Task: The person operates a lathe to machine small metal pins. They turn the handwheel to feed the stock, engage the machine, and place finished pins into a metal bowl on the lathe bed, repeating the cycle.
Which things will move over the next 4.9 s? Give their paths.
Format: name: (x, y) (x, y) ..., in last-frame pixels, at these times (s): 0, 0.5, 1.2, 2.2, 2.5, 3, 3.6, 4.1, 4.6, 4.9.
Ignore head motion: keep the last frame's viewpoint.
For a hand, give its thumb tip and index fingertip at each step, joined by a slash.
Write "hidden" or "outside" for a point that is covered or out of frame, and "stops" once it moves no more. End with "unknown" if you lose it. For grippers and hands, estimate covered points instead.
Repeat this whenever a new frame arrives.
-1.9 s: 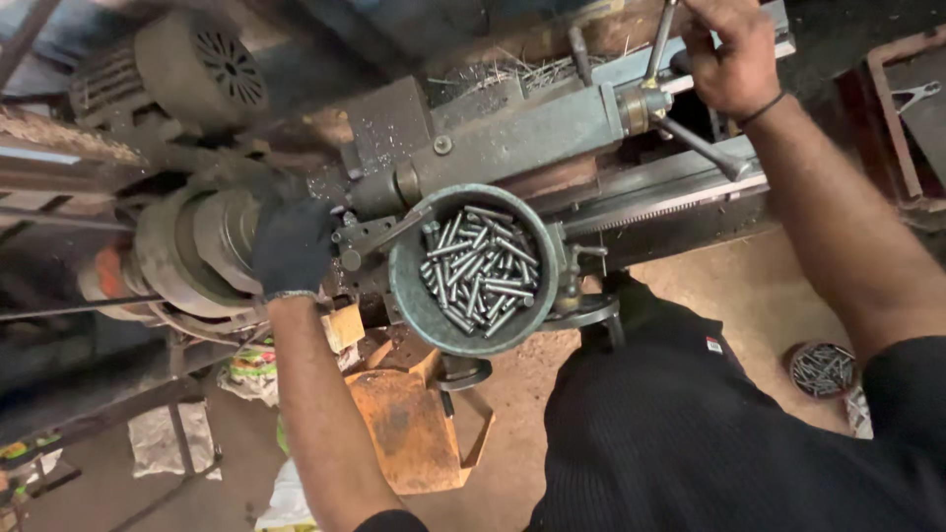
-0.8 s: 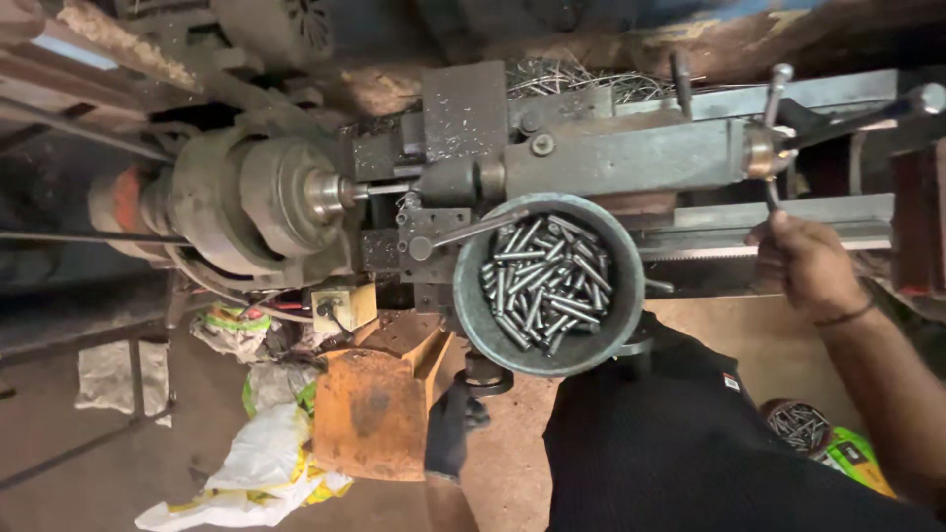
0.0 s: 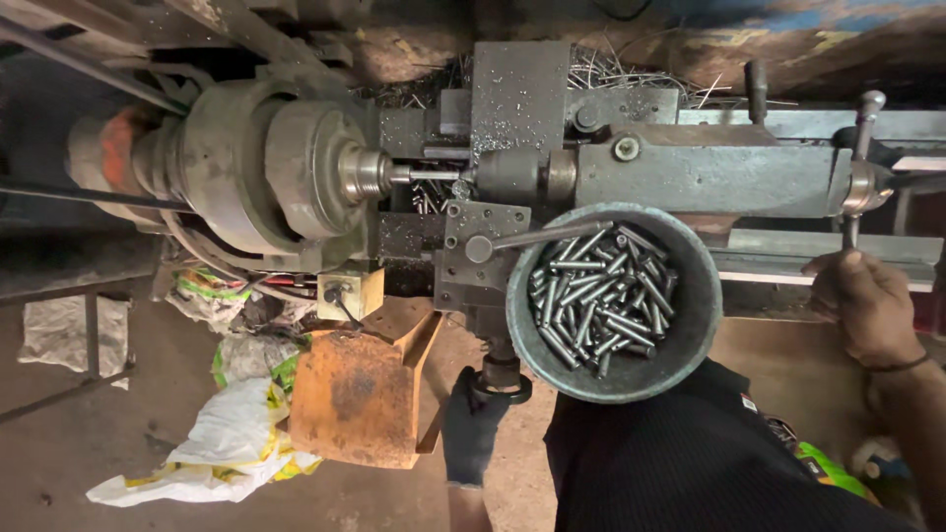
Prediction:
spoked tailstock handwheel: (860, 186) (855, 182) (832, 178) (809, 176) (814, 180) (828, 182) (834, 181) (811, 174) (817, 170) (821, 169)
left hand: (507, 388)/(482, 365) (473, 371)/(467, 361) (435, 375)/(424, 370) (605, 293)/(609, 282) (517, 238)/(513, 209) (415, 174)/(433, 162) (431, 178)/(442, 163) (445, 349)/(433, 345) (501, 370)/(500, 357) (501, 385)/(475, 374)
right hand: (852, 254)/(812, 276) (841, 248)/(808, 275) outside (798, 192)/(801, 142) (784, 220)/(812, 178) (820, 166)/(862, 116) (927, 210)/(864, 218) (827, 217)/(797, 267) (834, 216)/(789, 258) (835, 217)/(787, 255)

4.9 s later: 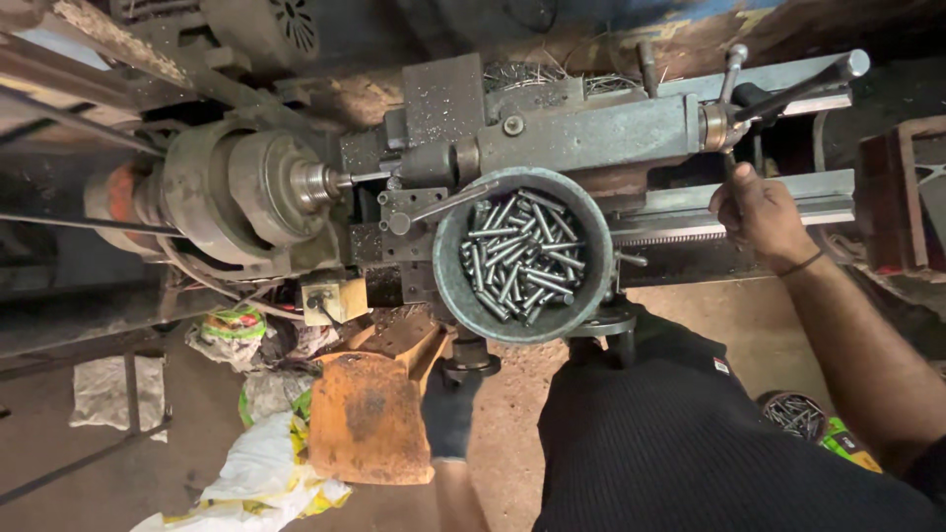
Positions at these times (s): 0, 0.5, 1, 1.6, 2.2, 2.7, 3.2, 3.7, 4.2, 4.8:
small steel pin: hidden hidden hidden hidden (390, 191) (381, 185) (374, 180) stops
left hand: (479, 371)/(458, 366) (437, 364)/(447, 358) (433, 366)/(430, 362) (553, 271)/(565, 243) (394, 206)/(393, 188) (359, 187)/(377, 173) (372, 173)/(368, 171) (417, 347)/(414, 345) (512, 368)/(512, 373) (493, 367)/(444, 363)
right hand: (744, 166)/(717, 210) (725, 182)/(719, 213) (689, 151)/(705, 138) (742, 109)/(759, 74) (718, 150)/(711, 146) (713, 126)/(710, 60) (803, 148)/(763, 150) (734, 163)/(725, 211) (738, 161)/(720, 205) (742, 162)/(721, 201)

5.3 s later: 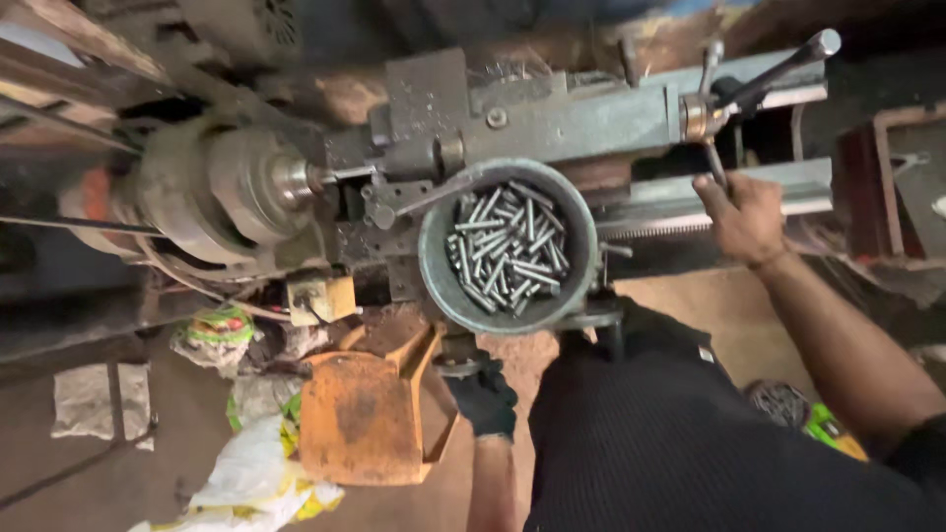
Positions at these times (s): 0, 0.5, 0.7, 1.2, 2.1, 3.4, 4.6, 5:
left hand: (460, 353)/(471, 353) (401, 346)/(384, 342) (498, 289)/(475, 274) (487, 236)/(485, 231) (482, 244)/(481, 243) (502, 282)/(490, 276) (339, 170)/(355, 146) (355, 182)/(368, 164)

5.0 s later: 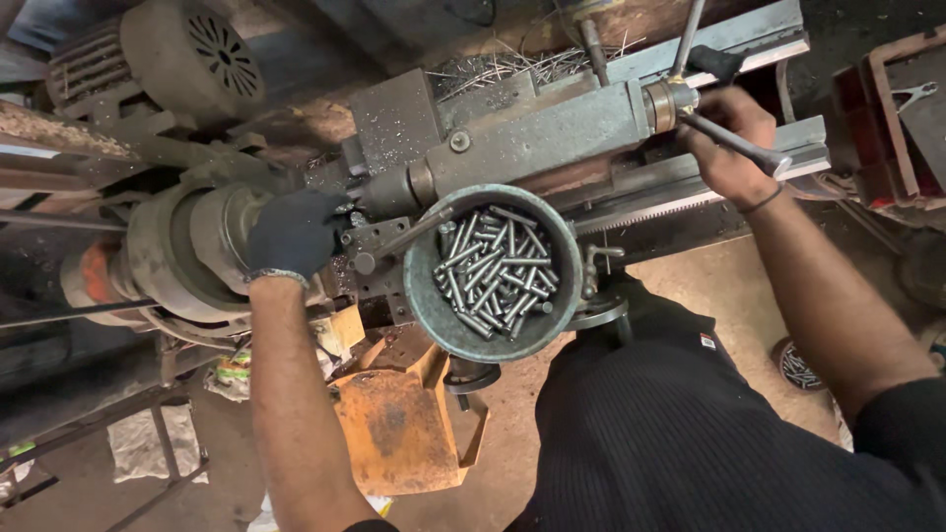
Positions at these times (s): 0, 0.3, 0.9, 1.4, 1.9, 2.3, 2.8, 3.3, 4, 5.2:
left hand: (337, 220)/(348, 199) (338, 219)/(348, 198) (344, 336)/(346, 334) (448, 381)/(459, 389) (428, 388)/(444, 392) (433, 386)/(439, 384) (404, 401)/(396, 393) (325, 237)/(318, 212) (338, 215)/(342, 196) (460, 387)/(471, 387)
right hand: (680, 130)/(686, 111) (719, 123)/(715, 164) (796, 101)/(818, 33) outside outside outside (790, 107)/(733, 151) (761, 47)/(718, 68) (726, 54)/(686, 80) outside/(766, 5)

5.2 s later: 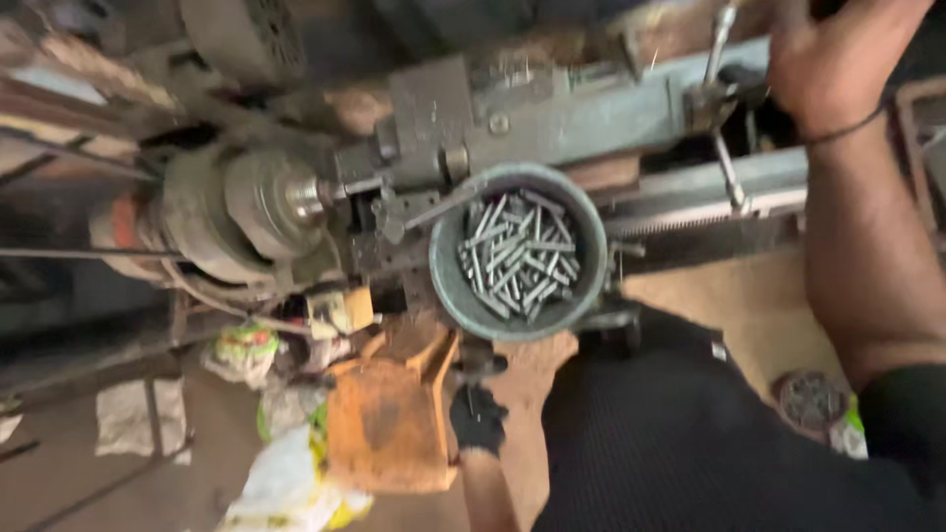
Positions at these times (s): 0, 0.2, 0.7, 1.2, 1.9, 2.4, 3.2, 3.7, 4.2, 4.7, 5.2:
small steel pin: hidden hidden hidden hidden hidden (382, 173) (370, 181) (364, 185) stops
left hand: (462, 381)/(473, 382) (493, 374)/(503, 374) (438, 383)/(447, 384) (439, 387)/(445, 380) (379, 369)/(358, 365) (368, 183)/(368, 162) (366, 192)/(369, 185) (357, 303)/(349, 303) (529, 371)/(532, 381) (479, 384)/(453, 354) (470, 363)/(436, 351)
right hand: (803, 12)/(810, 20) outside/(813, 10) outside/(795, 9) outside/(785, 6) (785, 149)/(769, 179) (719, 103)/(708, 89) (872, 128)/(815, 180) (869, 77)/(909, 24) (811, 20)/(807, 21) (809, 18)/(808, 14) (804, 13)/(806, 10)

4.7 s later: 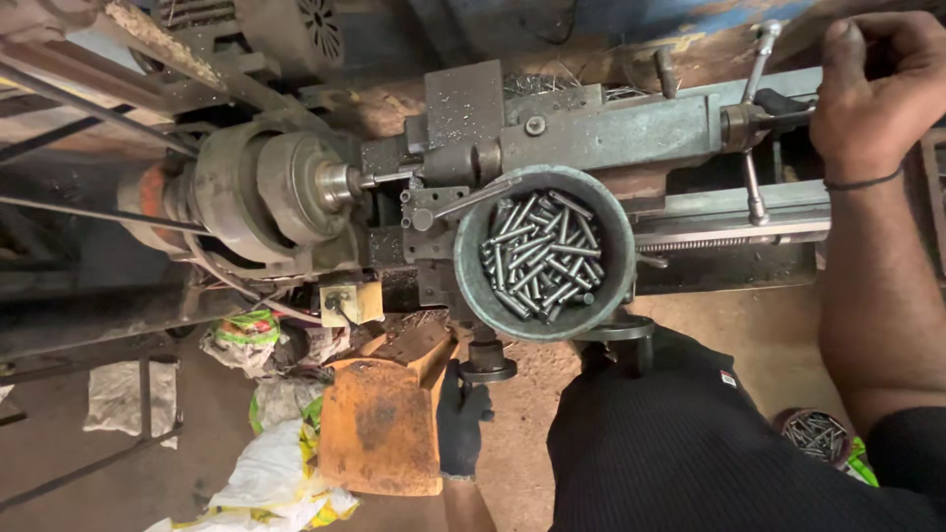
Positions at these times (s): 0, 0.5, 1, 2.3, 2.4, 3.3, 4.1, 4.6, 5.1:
spoked tailstock handwheel: (746, 126) (746, 125) (747, 127) (728, 132) (731, 132) (741, 131) stops
small steel pin: hidden hidden hidden (328, 163) (341, 152) hidden (392, 177) stops
left hand: (485, 388)/(460, 356) (477, 366)/(443, 352) (430, 364)/(456, 382) (353, 191)/(355, 175) (370, 175)/(368, 159) (385, 182)/(395, 175) (444, 352)/(458, 350) (515, 368)/(514, 369) (509, 368)/(461, 362)
right hand: (848, 49)/(847, 45) (844, 43)/(846, 40) (859, 105)/(827, 145) (760, 172)/(745, 179) (759, 165)/(747, 168) (794, 114)/(761, 165) unknown

